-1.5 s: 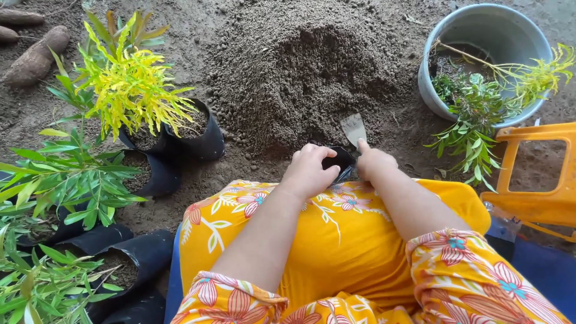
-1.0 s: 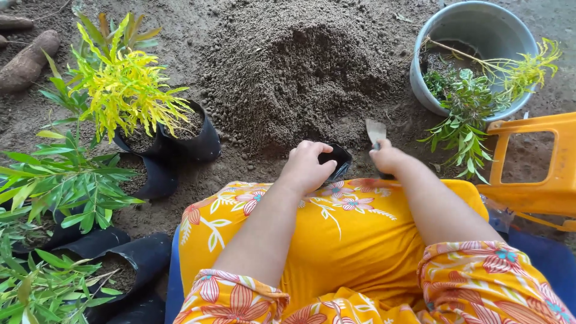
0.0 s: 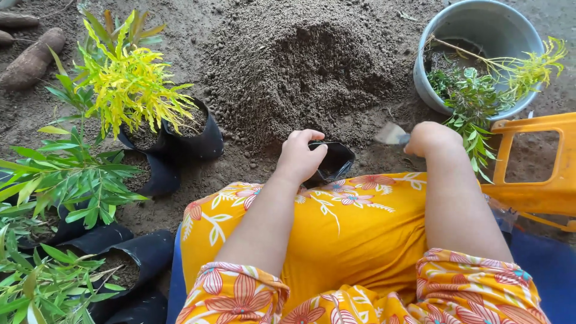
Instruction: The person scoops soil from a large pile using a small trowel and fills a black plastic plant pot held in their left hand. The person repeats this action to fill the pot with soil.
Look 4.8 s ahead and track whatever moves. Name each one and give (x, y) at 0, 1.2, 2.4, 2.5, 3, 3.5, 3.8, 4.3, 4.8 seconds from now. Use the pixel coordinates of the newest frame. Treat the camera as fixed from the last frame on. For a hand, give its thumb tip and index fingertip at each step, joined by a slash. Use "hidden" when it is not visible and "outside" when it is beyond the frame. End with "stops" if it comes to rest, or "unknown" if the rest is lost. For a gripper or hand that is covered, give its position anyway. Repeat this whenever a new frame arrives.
small metal trowel with dark handle: (400, 138) (354, 120) (348, 133) (351, 130) (378, 140) (369, 143) (360, 137) (368, 127) (365, 127)
left hand: (324, 146)/(322, 138) (320, 144)/(318, 137) (324, 147)/(324, 139) (322, 146)/(320, 139) (314, 136)/(313, 130) stops
right hand: (407, 146)/(411, 144) (361, 133)/(363, 120) (354, 153)/(352, 134) (360, 149)/(355, 129) (392, 149)/(383, 130) (376, 156)/(374, 137) (366, 148)/(363, 129) (378, 144)/(372, 120) (395, 136)/(375, 119)

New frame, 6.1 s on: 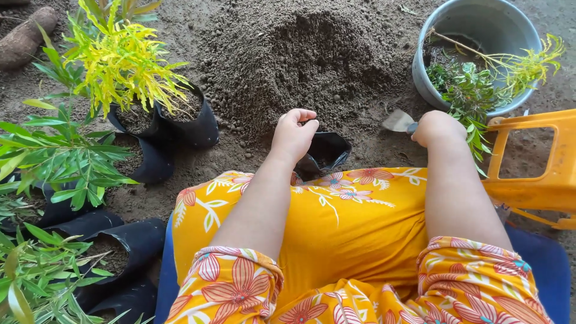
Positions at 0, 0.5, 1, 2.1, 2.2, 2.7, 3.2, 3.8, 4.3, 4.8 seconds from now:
small metal trowel with dark handle: (407, 125) (386, 103) (383, 117) (377, 116) (375, 117) (367, 118) (365, 115) (361, 116) (367, 115) (362, 116)
right hand: (413, 136)/(418, 127) (396, 121)/(394, 113) (395, 125)/(395, 128) (385, 122)/(383, 115) (384, 123)/(383, 117) (376, 125)/(374, 116) (372, 122)/(371, 111) (368, 123)/(367, 111) (373, 120)/(374, 109) (370, 126)/(369, 116)

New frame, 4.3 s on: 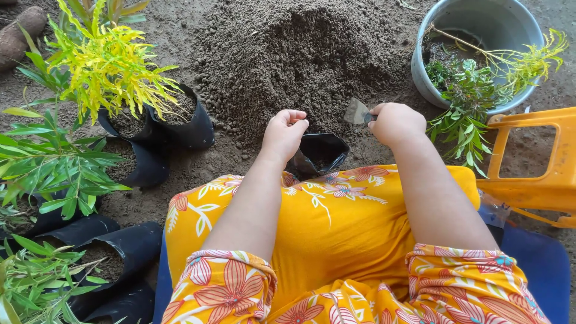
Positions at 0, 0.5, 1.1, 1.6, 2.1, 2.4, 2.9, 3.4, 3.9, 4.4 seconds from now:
right hand: (370, 121)/(372, 110) (367, 127)/(367, 116) (374, 126)/(375, 112) (369, 125)/(370, 112) (368, 124)/(369, 112) (367, 124)/(368, 112) (375, 124)/(375, 110) (378, 127)/(378, 113) stops

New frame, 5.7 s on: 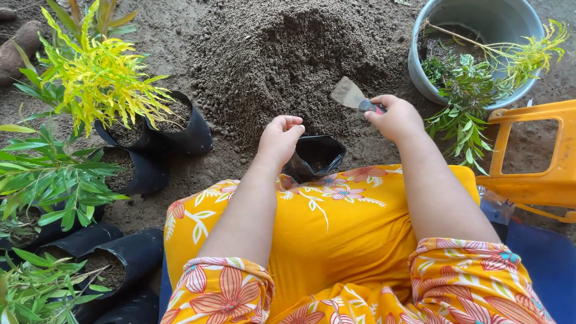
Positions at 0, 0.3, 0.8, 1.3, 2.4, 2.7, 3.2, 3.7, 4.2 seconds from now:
small metal trowel with dark handle: (360, 102) (356, 108) (349, 121) (358, 118) (339, 89) (337, 107) (351, 104) (353, 126) (345, 124)
left hand: (303, 129)/(302, 123) (301, 129)/(301, 123) (306, 129)/(305, 124) (303, 128)/(302, 123) (302, 141)/(305, 135) stops
right hand: (365, 116)/(370, 104) (370, 118)/(371, 108) (357, 132)/(359, 122) (365, 130)/(367, 117) (354, 113)/(356, 98) (349, 119)/(348, 106) (362, 117)/(364, 108) (362, 135)/(365, 127) (352, 134)/(353, 129)

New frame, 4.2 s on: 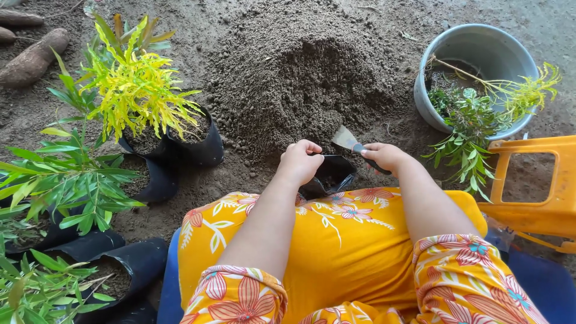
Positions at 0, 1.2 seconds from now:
small metal trowel with dark handle: (355, 145) (363, 133)
left hand: (320, 158)/(319, 154) (330, 183)/(316, 200)

